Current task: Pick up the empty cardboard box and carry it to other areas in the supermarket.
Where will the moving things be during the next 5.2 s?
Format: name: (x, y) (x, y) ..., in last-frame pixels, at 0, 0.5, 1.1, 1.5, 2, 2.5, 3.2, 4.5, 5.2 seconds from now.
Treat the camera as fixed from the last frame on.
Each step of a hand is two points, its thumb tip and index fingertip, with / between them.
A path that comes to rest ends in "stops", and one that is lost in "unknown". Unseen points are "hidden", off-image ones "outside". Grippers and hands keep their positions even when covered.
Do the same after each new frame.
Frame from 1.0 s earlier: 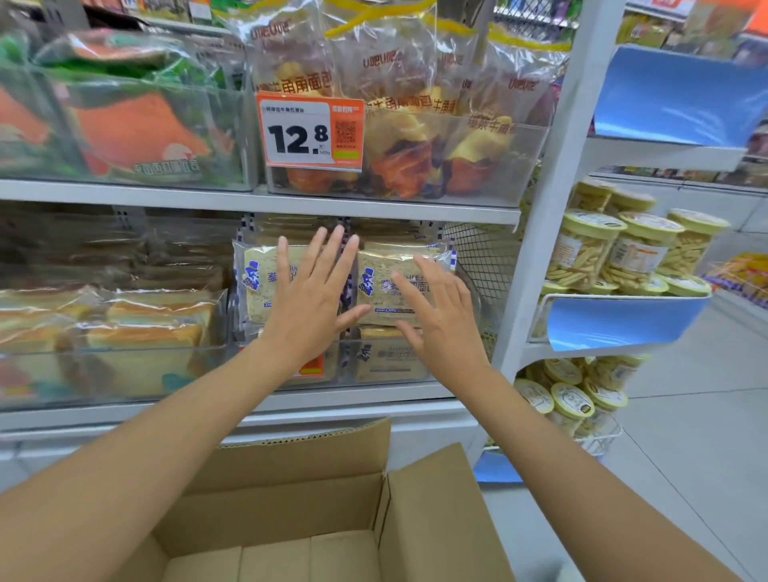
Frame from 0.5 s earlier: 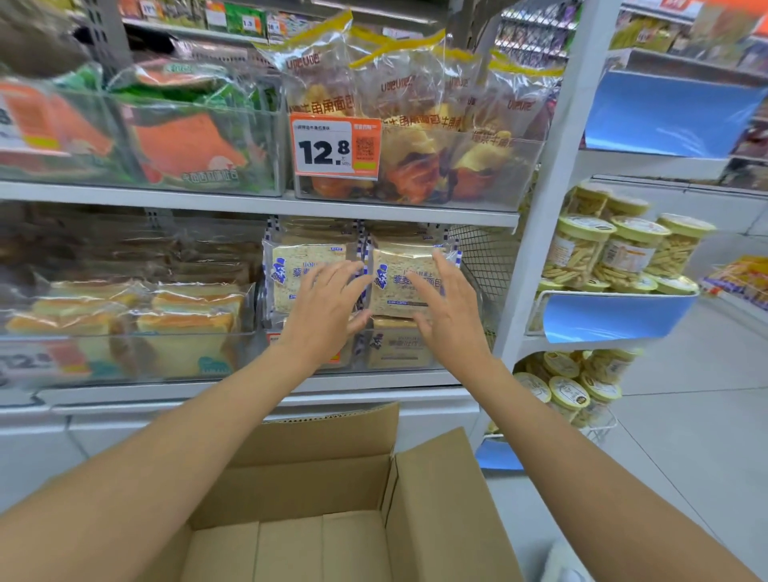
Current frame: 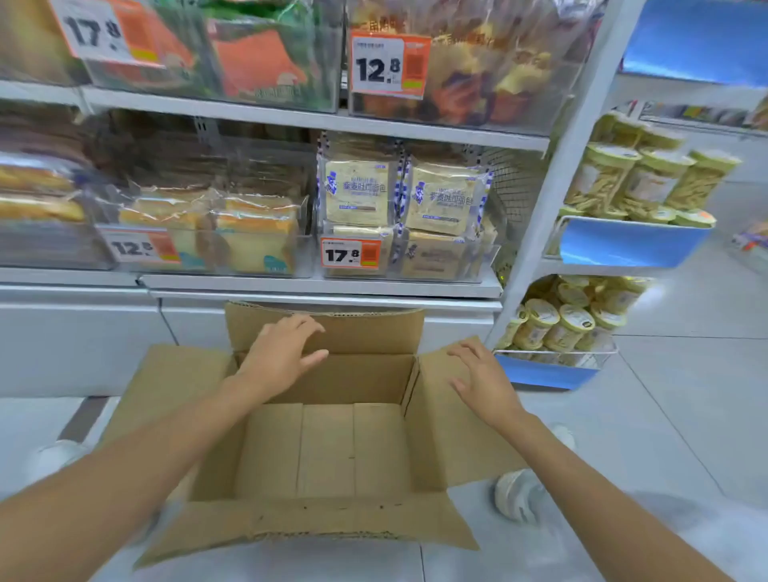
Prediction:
open brown cardboard box: (324, 430) (324, 430) (339, 432) (337, 450) (453, 502) outside outside outside outside
left hand: (326, 351)/(322, 333) (184, 432)/(134, 389) (240, 414)/(227, 379) (263, 418)/(241, 383) (428, 404)/(402, 371) outside outside unknown
right hand: (450, 384)/(448, 355) (444, 416)/(452, 375) (408, 405)/(424, 372) (421, 411)/(426, 382) (641, 493)/(643, 455) outside unknown

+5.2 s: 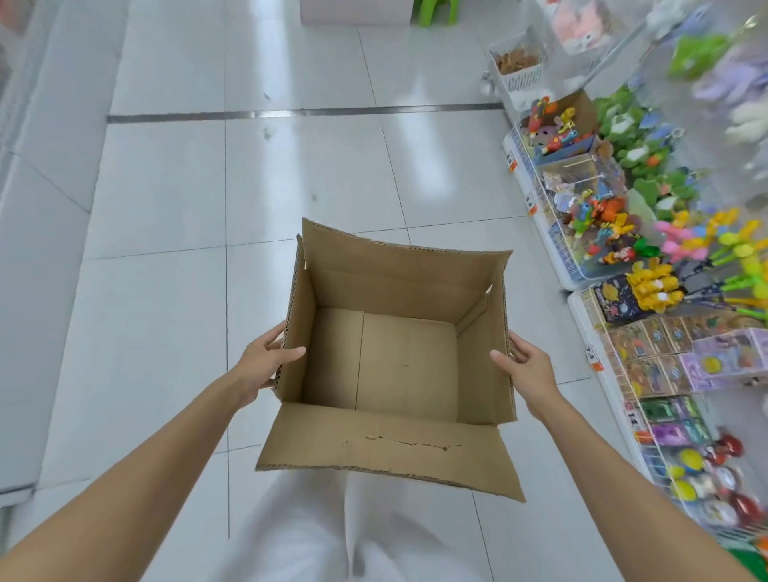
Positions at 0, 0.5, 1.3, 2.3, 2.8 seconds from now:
open brown cardboard box: (394, 358) (418, 153) (476, 19) (488, 66) (478, 114)
left hand: (308, 349)/(293, 320) (357, 128)/(346, 118) outside (467, 38)/(473, 42) (459, 87)/(469, 89)
right hand: (490, 355)/(503, 332) (488, 160)/(501, 154) (525, 39)/(537, 43) (507, 95)/(517, 100) (485, 143)/(495, 148)

